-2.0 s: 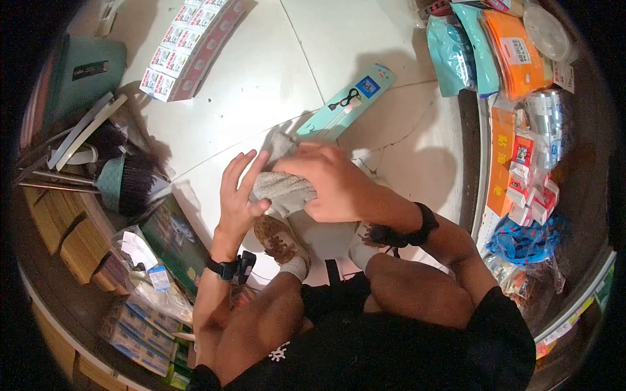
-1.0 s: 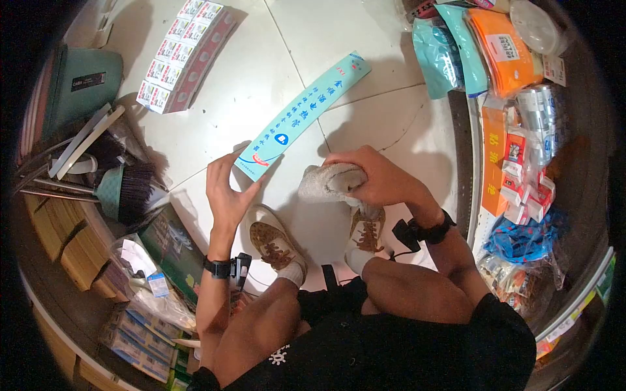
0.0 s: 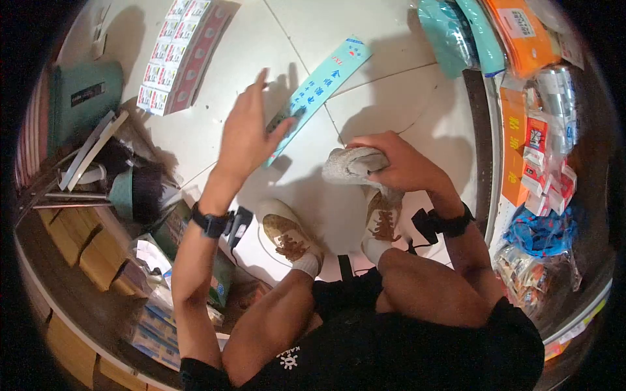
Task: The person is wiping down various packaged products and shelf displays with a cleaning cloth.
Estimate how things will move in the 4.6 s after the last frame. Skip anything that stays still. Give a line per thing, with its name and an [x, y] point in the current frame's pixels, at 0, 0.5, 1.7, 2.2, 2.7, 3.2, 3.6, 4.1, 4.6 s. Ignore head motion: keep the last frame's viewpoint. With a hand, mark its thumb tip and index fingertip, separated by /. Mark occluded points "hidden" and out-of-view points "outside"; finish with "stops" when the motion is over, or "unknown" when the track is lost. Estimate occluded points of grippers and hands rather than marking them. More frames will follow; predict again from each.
grey cleaning cloth: [353, 166] [386, 152] [233, 185] [295, 192] [282, 170] [323, 148] [356, 135] [340, 127] [337, 118]
long teal box: [316, 95] [355, 59] [196, 205] [196, 194] [210, 181] [173, 169] [209, 144] [191, 141] [185, 152]
left hand: [289, 117]/[263, 68] [365, 69]/[346, 26] [235, 206]/[170, 174] [215, 211]/[141, 196] [226, 204]/[155, 186] [125, 174]/[106, 171] [121, 166]/[129, 155] [127, 169]/[125, 146] [144, 193]/[116, 178]
right hand: [367, 174]/[351, 146] [399, 163]/[389, 134] [253, 211]/[238, 198] [310, 211]/[297, 197] [286, 193]/[283, 176] [318, 168]/[296, 128] [349, 128]/[362, 94] [320, 118]/[334, 86] [311, 124]/[325, 93]

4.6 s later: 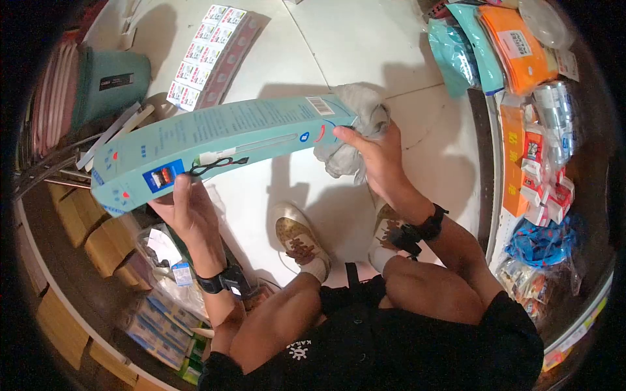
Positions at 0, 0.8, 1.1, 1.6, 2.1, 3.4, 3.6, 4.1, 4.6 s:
grey cleaning cloth: [356, 127] [358, 133] [362, 133] [368, 110] [173, 103] [182, 293] stops
long teal box: [225, 140] [216, 130] [203, 133] [143, 165] [170, 216] [208, 177] [293, 119] [564, 114] [587, 164]
left hand: [179, 172]/[150, 156] [169, 154]/[145, 146] [158, 153]/[134, 149] [156, 148]/[127, 155] [197, 178]/[172, 177] [226, 146]/[203, 139] [284, 106]/[246, 99] [349, 120]/[350, 106] [323, 116]/[327, 113]
right hand: [335, 129]/[347, 104] [358, 114]/[364, 104] [364, 117]/[366, 107] [363, 102]/[372, 84] [154, 135]/[126, 129] [271, 164]/[249, 115] [356, 169]/[368, 106] [566, 183]/[588, 166] [588, 172]/[599, 176]

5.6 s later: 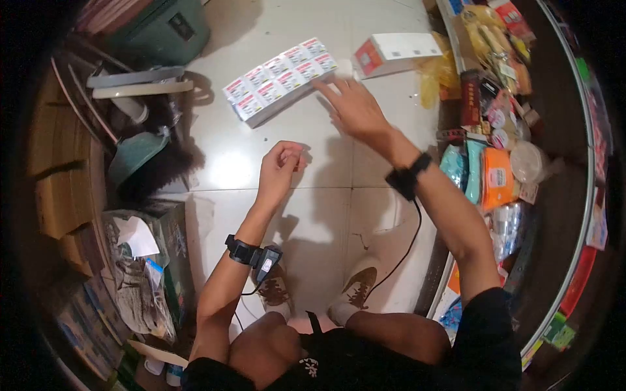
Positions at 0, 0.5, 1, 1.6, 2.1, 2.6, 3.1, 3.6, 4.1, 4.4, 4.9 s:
long teal box: hidden hidden [539, 263] hidden hidden [514, 271] [526, 274] hidden hidden hidden hidden
white and pink multipack of small boxes: [281, 81] [291, 85] [475, 232] [531, 240] [529, 232] stops
red and white light bulb box: [396, 54] [396, 54] [396, 54] [396, 54] [396, 54] [396, 54] [396, 54] [396, 54] [396, 52] [394, 56] [394, 130]
left hand: [297, 151]/[303, 148] [255, 154]/[262, 149] [310, 154]/[315, 151] [306, 165]/[311, 163] [316, 165]/[320, 164] [312, 166]/[315, 164] [313, 171]/[317, 169] [320, 165]/[325, 166] [282, 148]/[289, 149] [280, 145]/[287, 146] [343, 142]/[353, 141]
right hand: [335, 112]/[324, 91] [305, 98]/[287, 54] [484, 253]/[513, 224] [545, 227]/[547, 228] [547, 212]/[548, 211] [529, 253]/[533, 249] [528, 277]/[533, 276] [524, 212]/[525, 209] [383, 58]/[369, 24] [395, 56]/[379, 38] [412, 190]/[396, 170]

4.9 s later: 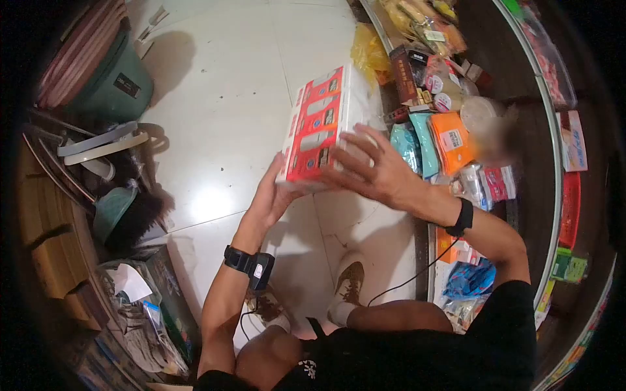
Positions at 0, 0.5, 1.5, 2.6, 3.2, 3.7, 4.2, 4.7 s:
grey cleaning cloth: [140, 330] [140, 330] [140, 330] [140, 330] [140, 330] [140, 330] [132, 333] [77, 307]
red and white light bulb box: [328, 127] [339, 165] [436, 221] [514, 225] [514, 231] stops
left hand: [280, 152]/[293, 148] [312, 198]/[299, 157] [295, 183]/[291, 200] [302, 187]/[293, 202] [299, 186]/[297, 200] [256, 204]/[259, 194] [197, 245]/[204, 242] [199, 242]/[200, 235]
right hand: [351, 176]/[326, 163] [392, 178]/[408, 130] [496, 231]/[486, 223] [533, 254]/[539, 249] [516, 245]/[516, 245] [280, 176]/[265, 171] [150, 362]/[133, 368] [58, 308]/[49, 275]

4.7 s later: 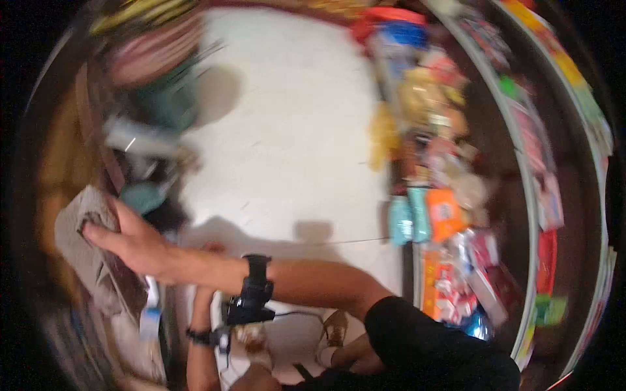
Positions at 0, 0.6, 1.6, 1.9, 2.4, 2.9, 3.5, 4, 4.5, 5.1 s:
grey cleaning cloth: [95, 246] [396, 235] [485, 152] [526, 98] hidden [607, 246] [562, 194] [533, 145] [472, 42] outside
left hand: [217, 255]/[218, 250] [266, 192]/[273, 184] unknown
right hand: [91, 226]/[88, 199] [413, 217]/[404, 212] [592, 209]/[561, 224] unknown

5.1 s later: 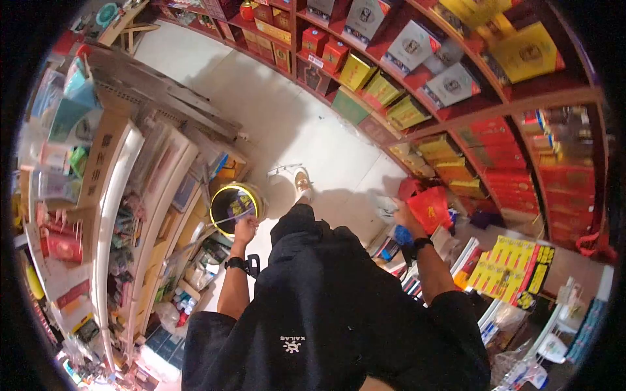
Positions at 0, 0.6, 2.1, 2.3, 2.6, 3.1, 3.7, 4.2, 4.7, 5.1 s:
grey cleaning cloth: [387, 208] [336, 83] [174, 4] [161, 7] [130, 31] [100, 63] [99, 64] [111, 46] [144, 26] [173, 22]
left hand: [251, 221]/[256, 218] [245, 115]/[247, 112] [147, 40]/[150, 38] [136, 47]/[137, 46] [131, 59]/[130, 61] [117, 67]/[118, 67] [134, 37]/[135, 39] [153, 15]/[152, 18] [178, 6]/[177, 8] [194, 7]/[195, 8]
right hand: [392, 208]/[388, 195] [346, 79]/[335, 71] outside/[173, 1] [162, 2]/[158, 7] [130, 26]/[127, 34] [97, 61]/[97, 68] [95, 64]/[97, 69] [108, 48]/[110, 50] [140, 28]/[144, 30] [170, 24]/[176, 25]

